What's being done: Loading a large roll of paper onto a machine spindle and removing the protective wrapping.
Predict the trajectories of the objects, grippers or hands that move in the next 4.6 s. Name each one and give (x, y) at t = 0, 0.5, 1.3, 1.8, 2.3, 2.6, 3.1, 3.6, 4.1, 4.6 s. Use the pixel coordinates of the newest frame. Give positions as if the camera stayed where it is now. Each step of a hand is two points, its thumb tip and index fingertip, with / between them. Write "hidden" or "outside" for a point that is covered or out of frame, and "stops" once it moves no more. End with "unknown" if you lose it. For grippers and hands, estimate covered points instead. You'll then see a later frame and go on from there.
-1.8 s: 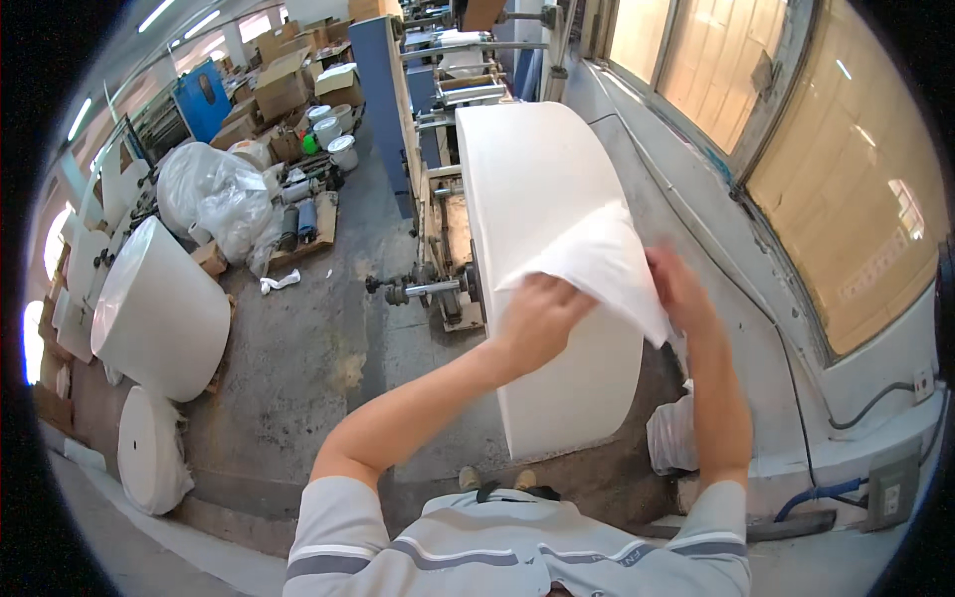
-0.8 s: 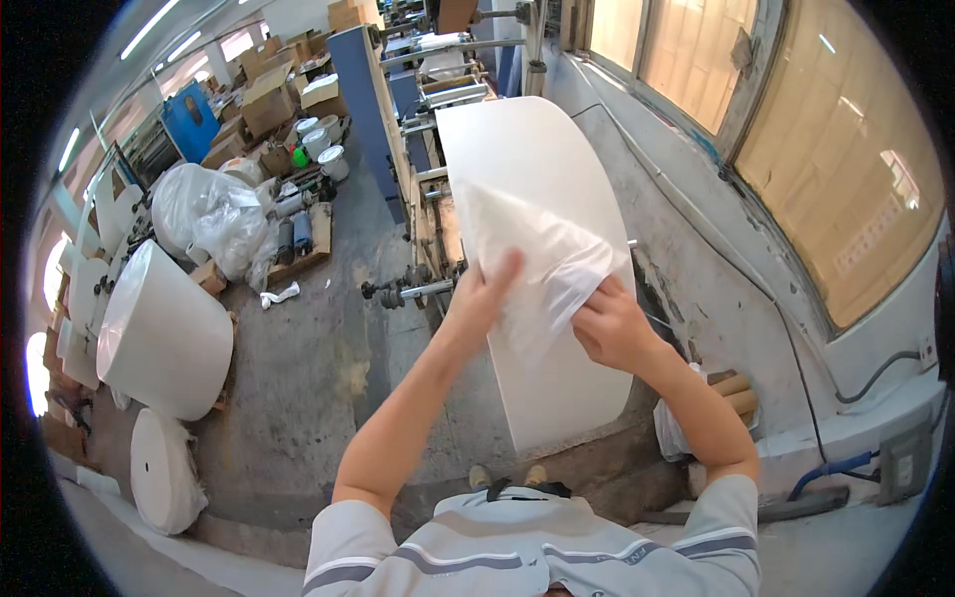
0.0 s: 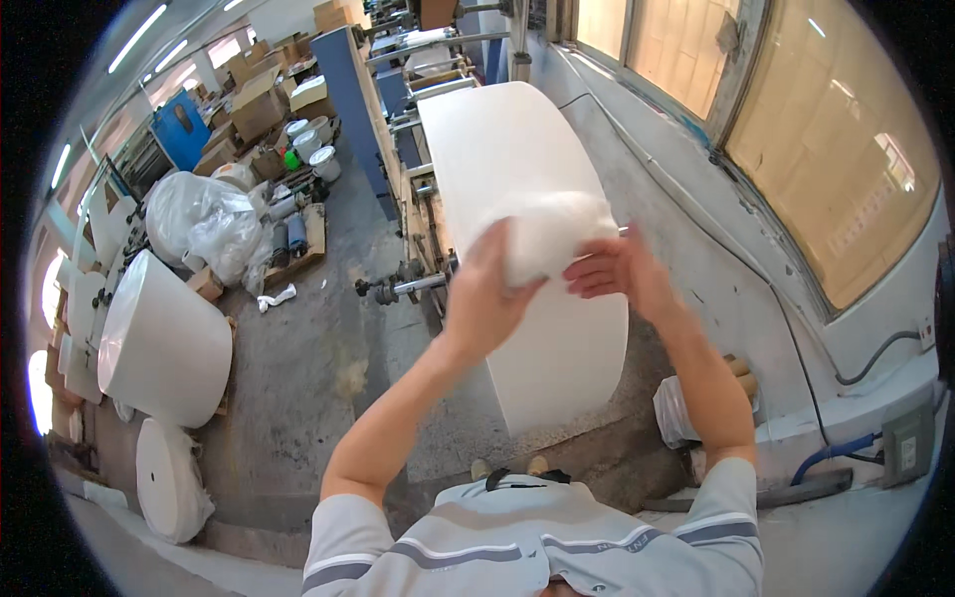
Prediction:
large white paper roll: (530, 254) (530, 260) (514, 238) (526, 234) (476, 245) (465, 257) (453, 256) (487, 244) (513, 241) (513, 249)
bundle of white paper wrapping: (552, 239) (531, 253) (555, 275) (534, 276) (545, 218) (534, 212) (494, 206) (562, 163) (539, 179) (559, 190)
left hand: (542, 280)/(524, 240) (508, 234)/(493, 229) (527, 313)/(525, 283) (500, 242)/(505, 243) (555, 303)/(550, 303) (532, 264)/(500, 221) (479, 214)/(493, 225) (555, 233)/(558, 230) (518, 244)/(533, 224) (509, 233)/(520, 197)
right hand: (625, 225)/(579, 251) (557, 295)/(544, 282) (625, 252)/(581, 274) (569, 314)/(555, 305) (599, 226)/(613, 197) (593, 245)/(574, 242) (577, 244)/(568, 228) (597, 196)/(604, 168) (573, 200)/(567, 190) (608, 145)/(559, 175)

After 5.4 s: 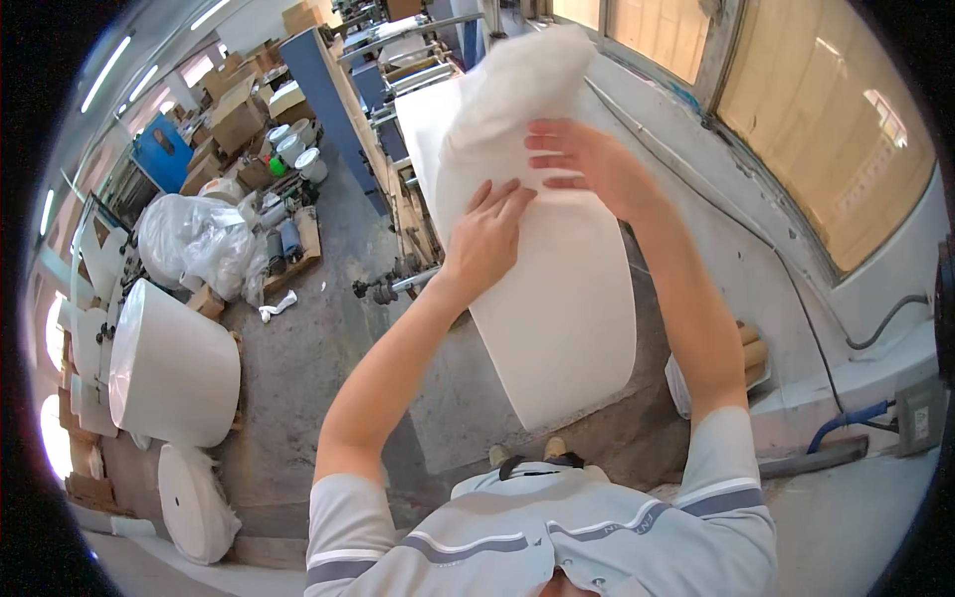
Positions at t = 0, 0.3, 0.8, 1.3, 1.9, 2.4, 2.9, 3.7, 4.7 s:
large white paper roll: (530, 254) (529, 245) (531, 232) (514, 227) (517, 217) (527, 237) (528, 251) (513, 243) (509, 206)
bundle of white paper wrapping: (515, 97) (484, 77) (479, 67) (456, 107) (570, 177) (518, 104) (487, 148) (522, 217) (569, 297)
left hand: (520, 219)/(533, 198) (509, 192)/(504, 164) (472, 141)/(424, 110) (431, 75)/(412, 82) (547, 213)/(581, 170) (551, 201)/(573, 164) (513, 159)/(464, 119) (504, 229)/(446, 180) (568, 323)/(550, 264)
right hand: (591, 104)/(534, 131) (569, 71)/(583, 65) (527, 99)/(529, 77) (530, 153)/(517, 150) (573, 178)/(572, 150) (562, 114)/(559, 100) (585, 156)/(563, 166) (589, 309)/(582, 305) (540, 176)/(545, 165)

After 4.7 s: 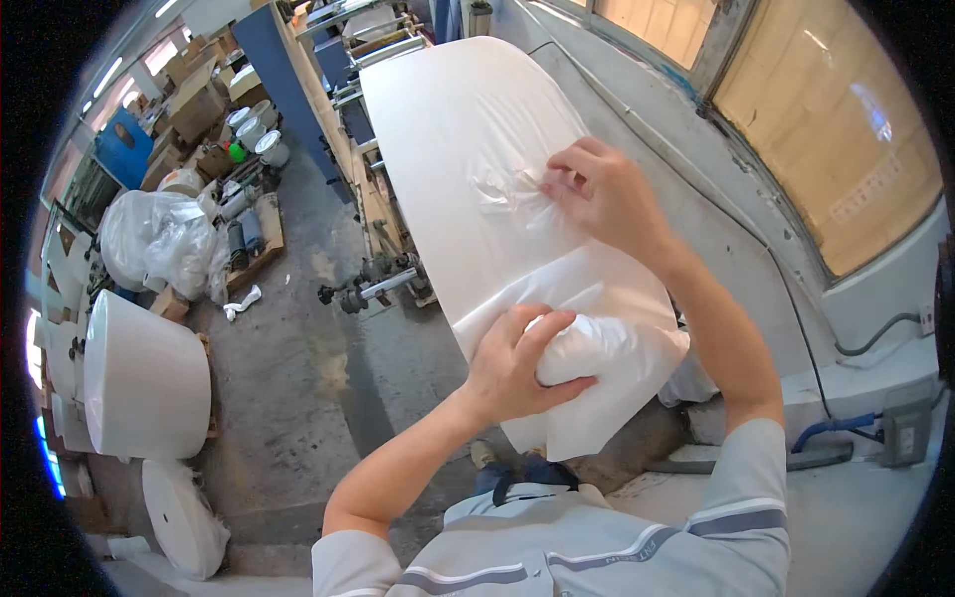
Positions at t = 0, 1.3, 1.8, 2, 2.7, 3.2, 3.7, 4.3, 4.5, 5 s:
bundle of white paper wrapping: (594, 351) (596, 393) (603, 398) (600, 401) (595, 409) (558, 426) (549, 438) (549, 452) stops
left hand: (588, 375)/(575, 315) (592, 424)/(596, 386) (594, 425)/(598, 387) (594, 425)/(598, 387) (577, 438)/(585, 408) (534, 455)/(562, 426) (529, 465)/(559, 445) (534, 472)/(564, 451) stops
right hand: (555, 187)/(561, 172) (589, 255)/(597, 244) (561, 261)/(565, 238) (550, 271)/(557, 247) (566, 277)/(576, 260) (579, 276)/(583, 271) (575, 305)/(579, 299) (553, 333)/(564, 335) (549, 326)/(560, 326) (543, 330)/(558, 327)

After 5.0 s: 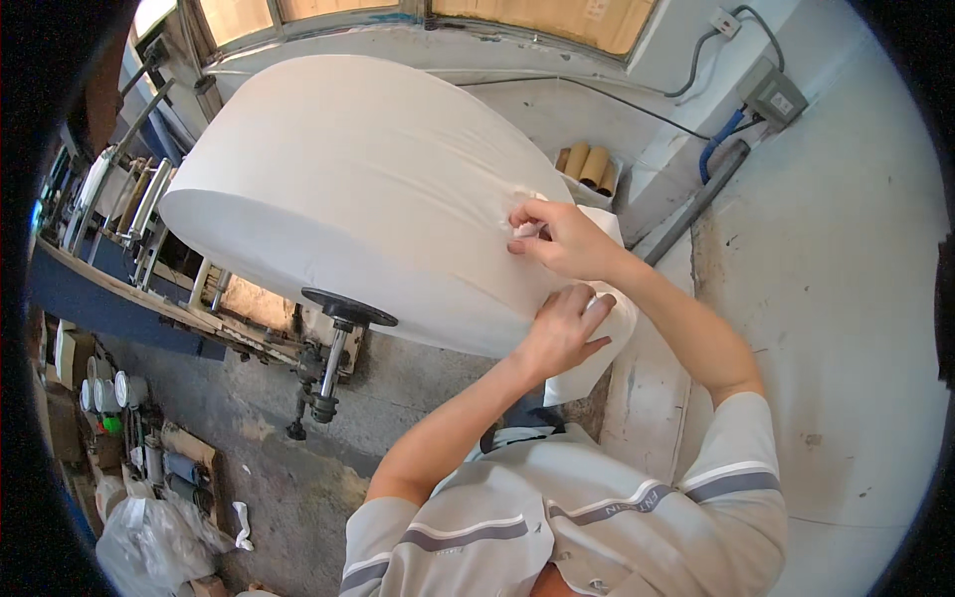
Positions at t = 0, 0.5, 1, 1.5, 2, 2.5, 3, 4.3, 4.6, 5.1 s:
bundle of white paper wrapping: (600, 321) (599, 324) (592, 316) (589, 320) (573, 311) (584, 311) (587, 321) (616, 216) (629, 212) (629, 216)
left hand: (606, 340)/(613, 303) (608, 342)/(617, 302) (609, 342)/(616, 296) (614, 344)/(620, 300) (613, 333)/(618, 314) (613, 350)/(619, 320) (603, 346)/(616, 307) (577, 218)/(548, 240) (564, 199)/(539, 222) (568, 208)/(556, 219)
right hand: (520, 239)/(527, 228) (516, 248)/(536, 237) (501, 292)/(521, 242) (506, 296)/(513, 262) (479, 291)/(511, 275) (576, 333)/(584, 313) (539, 252)/(523, 221) (583, 182)/(568, 170) (565, 174)/(557, 172) (553, 187)/(558, 207)

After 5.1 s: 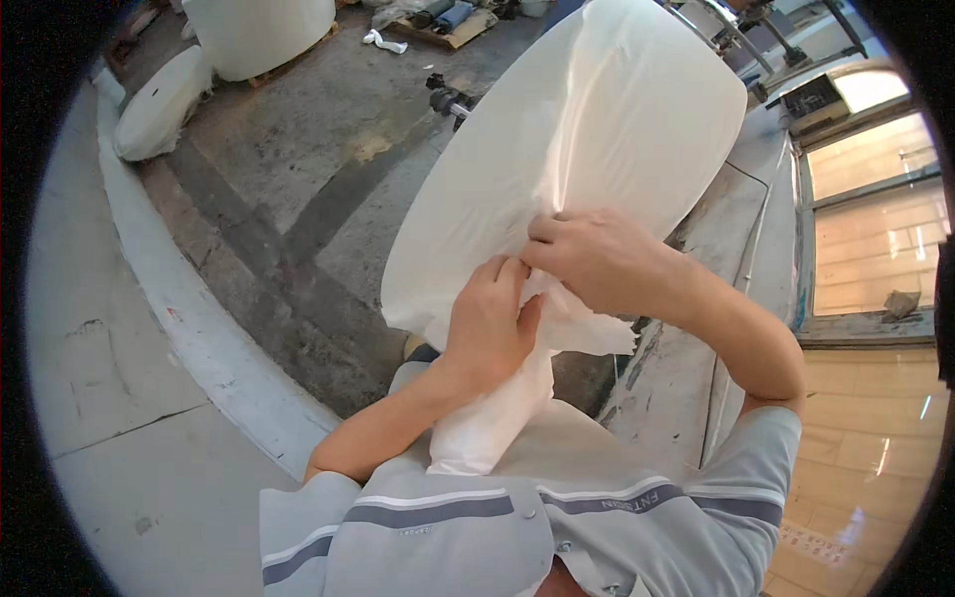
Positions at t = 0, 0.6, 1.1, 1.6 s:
left hand: (541, 302)/(530, 270) (541, 308)/(532, 277) (558, 304)/(549, 279) (571, 327)/(561, 308)
right hand: (572, 272)/(544, 262) (569, 278)/(551, 266) (599, 292)/(582, 269) (608, 324)/(605, 297)

